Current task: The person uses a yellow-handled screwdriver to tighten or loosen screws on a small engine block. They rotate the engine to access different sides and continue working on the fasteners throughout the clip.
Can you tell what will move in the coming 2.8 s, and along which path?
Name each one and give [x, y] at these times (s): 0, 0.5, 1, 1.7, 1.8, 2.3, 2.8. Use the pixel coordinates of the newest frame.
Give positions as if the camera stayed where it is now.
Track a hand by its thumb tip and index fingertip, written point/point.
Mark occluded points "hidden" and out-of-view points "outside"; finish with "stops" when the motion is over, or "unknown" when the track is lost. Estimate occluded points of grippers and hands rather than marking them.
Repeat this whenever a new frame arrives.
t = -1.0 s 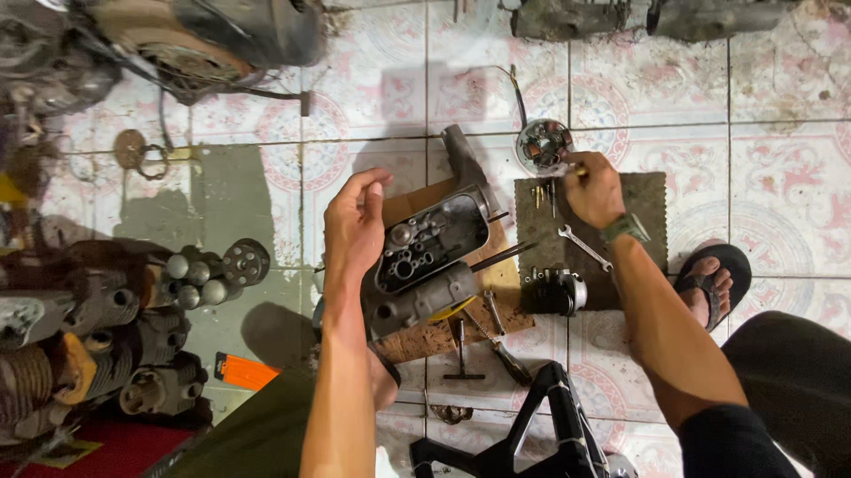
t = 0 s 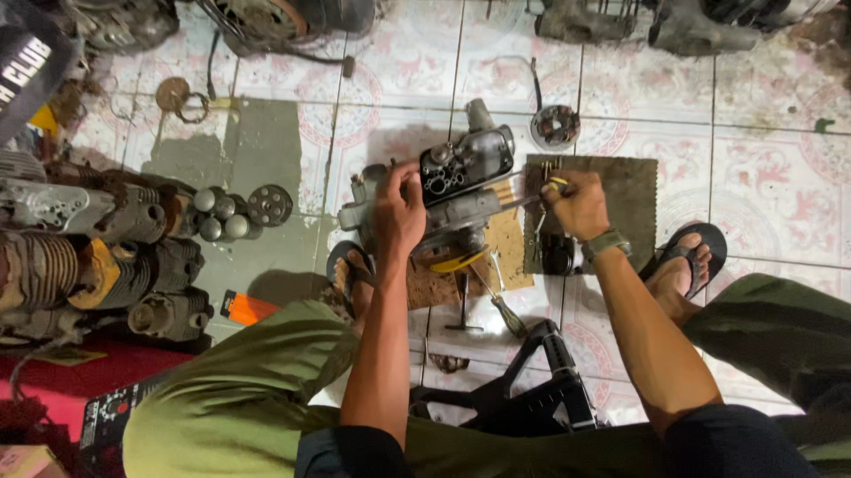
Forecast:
short yellow-handled screwdriver: [556, 183] [545, 221] [525, 235] [498, 252] stops
black T-handle socket wrench: [464, 309] [464, 309] [464, 309] [458, 316] [460, 302] [486, 210] [463, 140]
left hand: [408, 175]/[415, 163] [407, 174]/[411, 165] [407, 174]/[412, 164] [395, 173]/[402, 159] [390, 174]/[398, 161] [384, 176]/[393, 160] [392, 174]/[400, 158]
right hand: [544, 188]/[553, 172] [540, 224]/[553, 220] [479, 268]/[486, 252] [460, 310]/[447, 310] [460, 308]/[453, 309] [481, 205]/[472, 199] [471, 128]/[465, 121]

